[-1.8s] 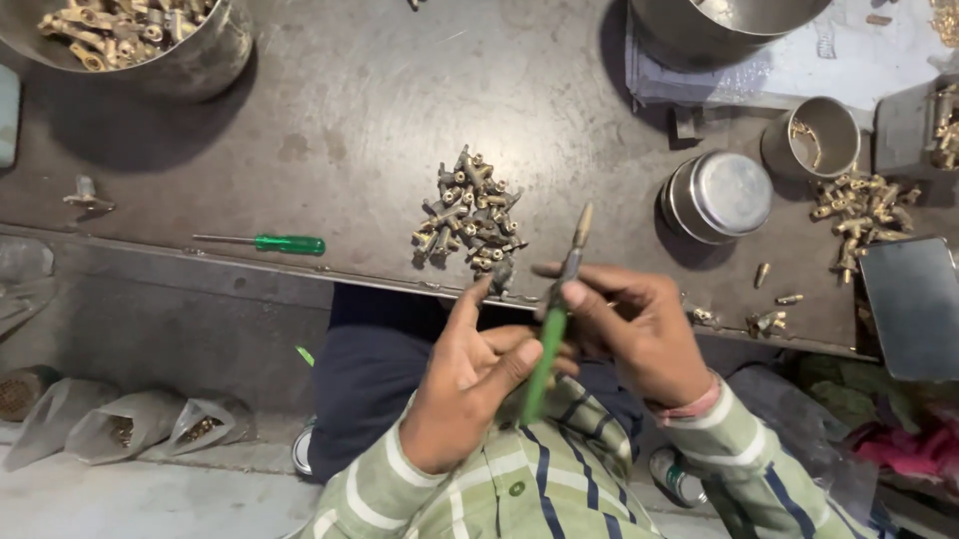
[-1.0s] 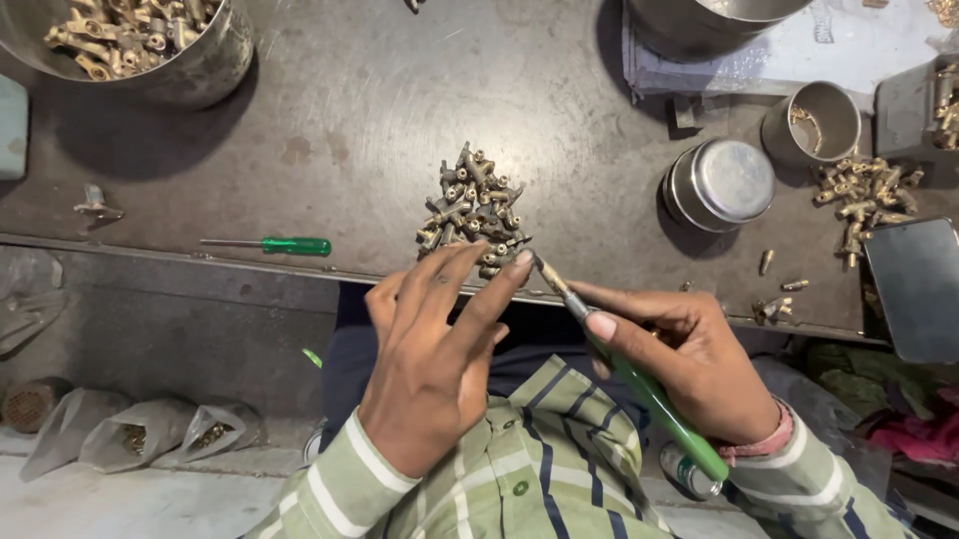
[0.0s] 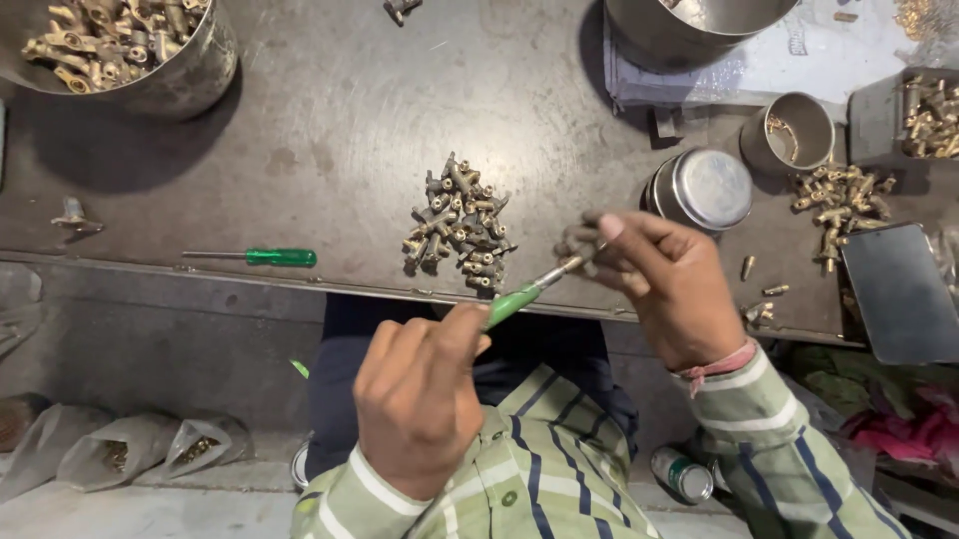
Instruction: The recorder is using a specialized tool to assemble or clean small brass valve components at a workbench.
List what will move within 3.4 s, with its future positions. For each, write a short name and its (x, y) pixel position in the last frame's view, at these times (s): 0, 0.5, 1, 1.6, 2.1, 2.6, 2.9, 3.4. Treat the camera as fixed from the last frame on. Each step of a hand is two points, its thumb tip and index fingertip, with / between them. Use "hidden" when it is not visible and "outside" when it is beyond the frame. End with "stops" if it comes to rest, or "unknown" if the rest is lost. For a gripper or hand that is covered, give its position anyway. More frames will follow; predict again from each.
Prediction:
green-handled valve tool: (502, 308) (480, 321) (481, 325) (502, 325) (511, 320) (501, 314) (479, 332) (473, 312)
brass valve body: (587, 252) (562, 267) (564, 277) (576, 262) (584, 257) (584, 267) (577, 276) hidden
left hand: (469, 335)/(469, 299) (450, 336)/(444, 292) (449, 338)/(442, 294) (490, 341)/(478, 299) (495, 327)/(488, 288) (473, 338)/(469, 296) (465, 335)/(446, 281) (463, 321)/(432, 274)
right hand: (614, 228)/(589, 218) (587, 272)/(573, 244) (573, 270)/(551, 244) (599, 256)/(584, 247) (618, 240)/(601, 230) (620, 239)/(581, 231) (591, 277)/(576, 260) outside

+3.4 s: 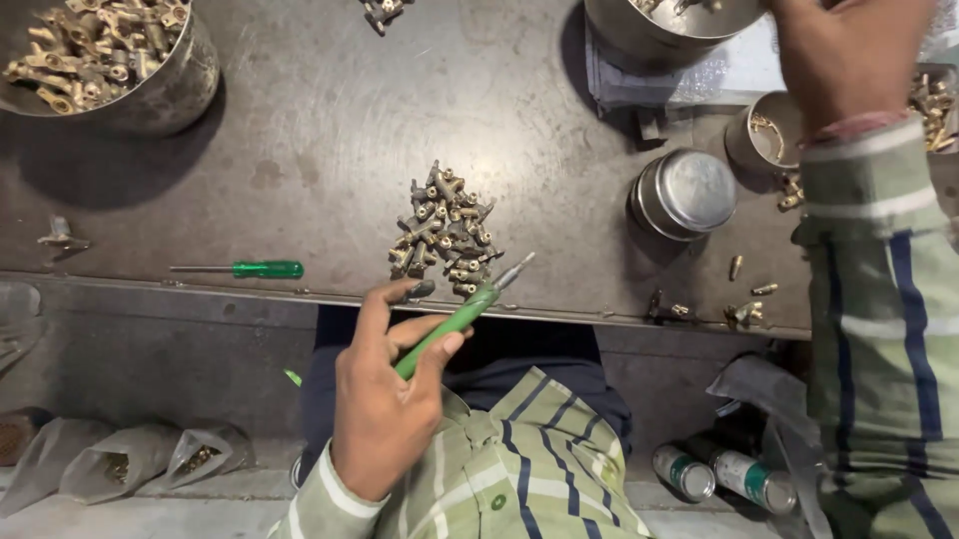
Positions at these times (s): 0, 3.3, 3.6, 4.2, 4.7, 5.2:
green-handled valve tool: (456, 322) (400, 369) (400, 369) (486, 348) (449, 354) (489, 361)
brass valve body: hidden (450, 311) (456, 316) (565, 285) (507, 301) (648, 256)
left hand: (445, 331)/(414, 285) (384, 386)/(366, 352) (388, 382)/(367, 343) (473, 366)/(444, 310) (432, 369)/(412, 323) (468, 364)/(461, 311)

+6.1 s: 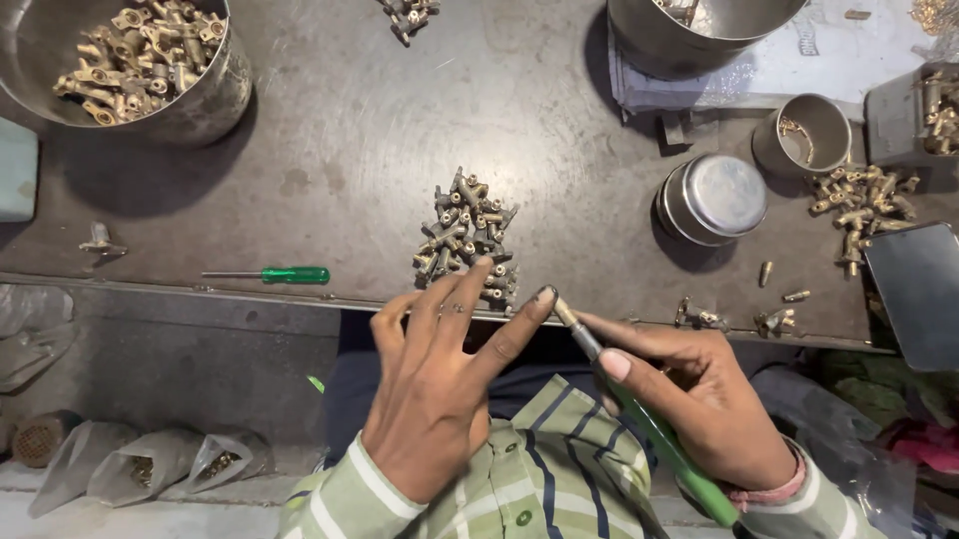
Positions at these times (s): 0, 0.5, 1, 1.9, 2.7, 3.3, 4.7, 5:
green-handled valve tool: (652, 425) (638, 403) (478, 337) (477, 325) (531, 319) (504, 315) (389, 352) (410, 349)
brass valve body: hidden hidden (605, 262) (564, 269) (597, 265) (575, 272) hidden hidden
left hand: (470, 373)/(541, 291) (461, 340)/(492, 254) (456, 353)/(444, 313) (454, 346)/(448, 294) (511, 336)/(506, 296) (478, 346)/(474, 303) (385, 365)/(359, 327) (400, 364)/(373, 324)
right hand: (610, 363)/(578, 317) (607, 331)/(568, 300) (629, 251)/(600, 242) (589, 261)/(569, 242) (620, 259)/(608, 249) (608, 254)/(578, 251) (535, 287)/(531, 269) (504, 297)/(476, 273)

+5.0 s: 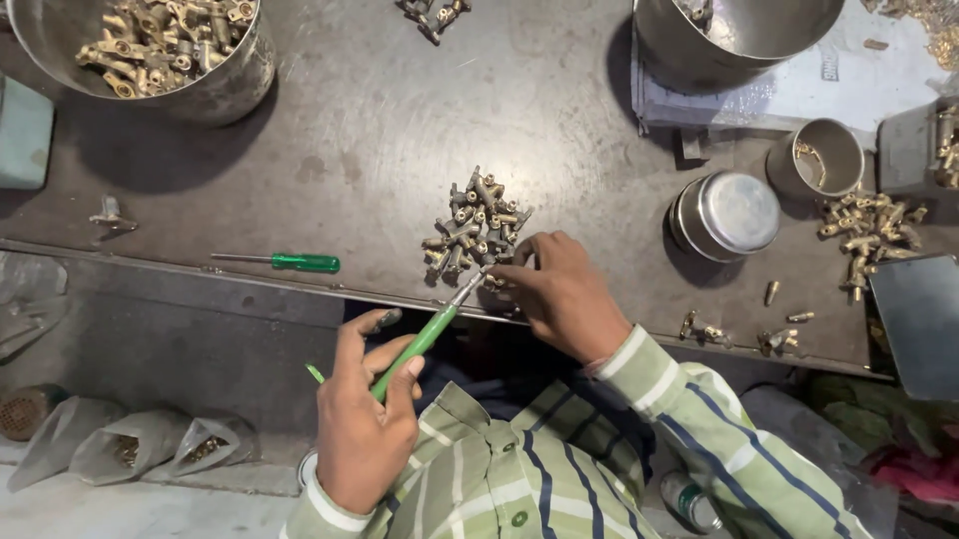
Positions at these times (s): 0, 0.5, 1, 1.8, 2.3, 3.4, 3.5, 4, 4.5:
green-handled valve tool: (421, 343) (468, 333) (472, 336) (468, 357) (511, 371) (651, 414) (650, 415) (499, 316) (517, 330)
brass valve body: (506, 279) (565, 257) (544, 296) (531, 290) (643, 319) hidden hidden (572, 313) (609, 276)
left hand: (410, 356)/(386, 315) (459, 347)/(433, 304) (463, 382)/(487, 320) (461, 367)/(435, 318) (488, 373)/(486, 319) (465, 361)/(545, 278) (476, 364)/(554, 281) (492, 347)/(468, 298) (492, 357)/(498, 309)
right hand: (516, 297)/(490, 272) (587, 248)/(577, 240) (557, 287)/(552, 274) (530, 288)/(524, 263) (626, 270)/(595, 268) (608, 349)/(579, 317) (604, 346)/(576, 312) (581, 290)/(558, 267) (629, 279)/(601, 246)

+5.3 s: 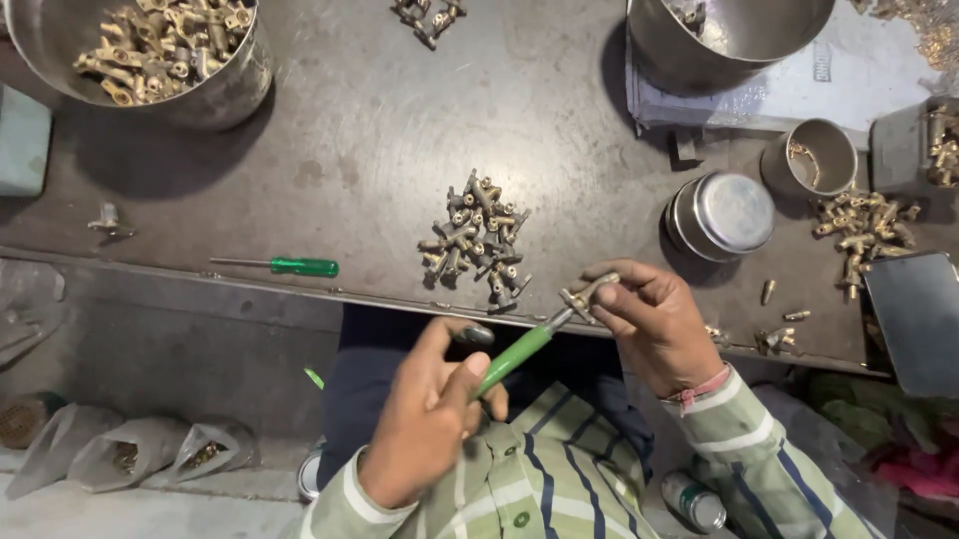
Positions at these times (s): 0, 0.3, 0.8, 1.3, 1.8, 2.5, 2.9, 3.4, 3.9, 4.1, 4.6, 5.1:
green-handled valve tool: (509, 359) (522, 348) (521, 349) (497, 350) (531, 357) (510, 359) (495, 330) (431, 346) (436, 343) (451, 338) (486, 337) (456, 351)
brass valve body: (590, 295) (590, 287) (636, 260) (592, 291) (622, 295) (602, 302) (761, 14) hidden hidden hidden hidden hidden
brass valve body: hidden hidden hidden hidden hidden hidden hidden hidden hidden (508, 235) (576, 265) (531, 281)
left hand: (487, 368)/(485, 325) (506, 361)/(504, 324) (510, 355)/(500, 310) (486, 356)/(489, 319) (509, 359)/(500, 305) (493, 365)/(473, 307) (482, 340)/(456, 291) (418, 365)/(391, 326) (425, 357)/(401, 322) (440, 349)/(415, 316) (475, 350)/(453, 305) (439, 359)/(420, 316)
right hand: (607, 294)/(590, 277) (614, 285)/(599, 270) (654, 256)/(635, 236) (609, 296)/(592, 284) (644, 298)/(622, 276) (623, 302)/(607, 281) outside (531, 233)/(527, 218) (503, 239)/(511, 224) (505, 236)/(504, 217) (588, 260)/(571, 254) (538, 263)/(525, 257)

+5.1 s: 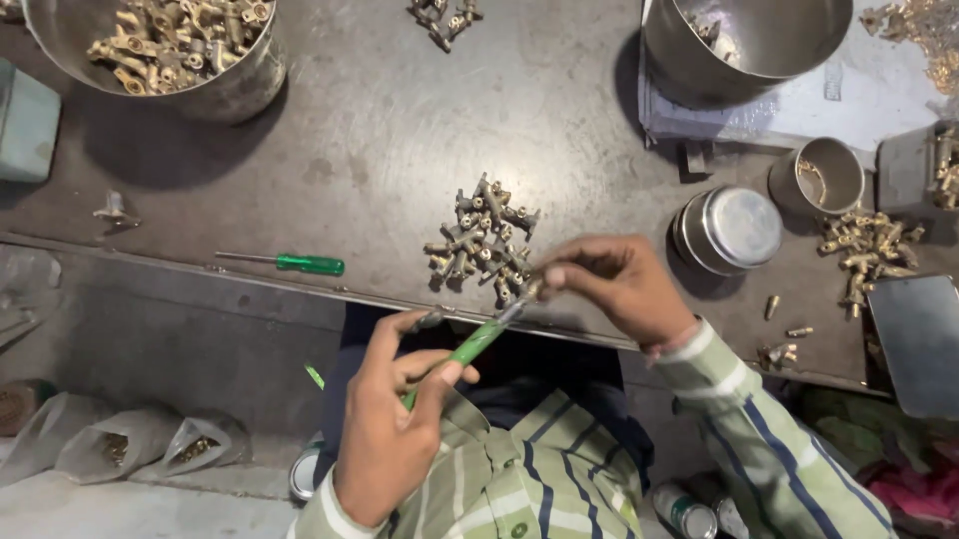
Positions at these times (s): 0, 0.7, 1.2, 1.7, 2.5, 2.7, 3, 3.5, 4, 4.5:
green-handled valve tool: (466, 352) (496, 335) (497, 355) (447, 363) (654, 408) (659, 435) (658, 420) (509, 332) (525, 352) (535, 334)
brass valve body: (542, 284) (606, 253) (568, 308) (513, 317) (668, 367) (662, 380) (641, 346) (609, 295) (628, 302) (615, 292)
left hand: (449, 359)/(432, 315) (486, 346)/(464, 294) (482, 380)/(481, 324) (436, 384)/(425, 346) (521, 382)/(536, 296) (510, 381)/(571, 302) (481, 364)/(541, 280) (494, 346)/(475, 302) (494, 355)/(490, 302) (502, 355)/(504, 310)
right hand: (551, 268)/(538, 260) (620, 251)/(608, 247) (567, 312)/(558, 305) (540, 304)/(531, 287) (621, 352)/(598, 322) (611, 371)/(582, 338) (622, 354)/(591, 327) (637, 276)/(607, 258) (646, 296)/(618, 263) (631, 298)/(615, 274)

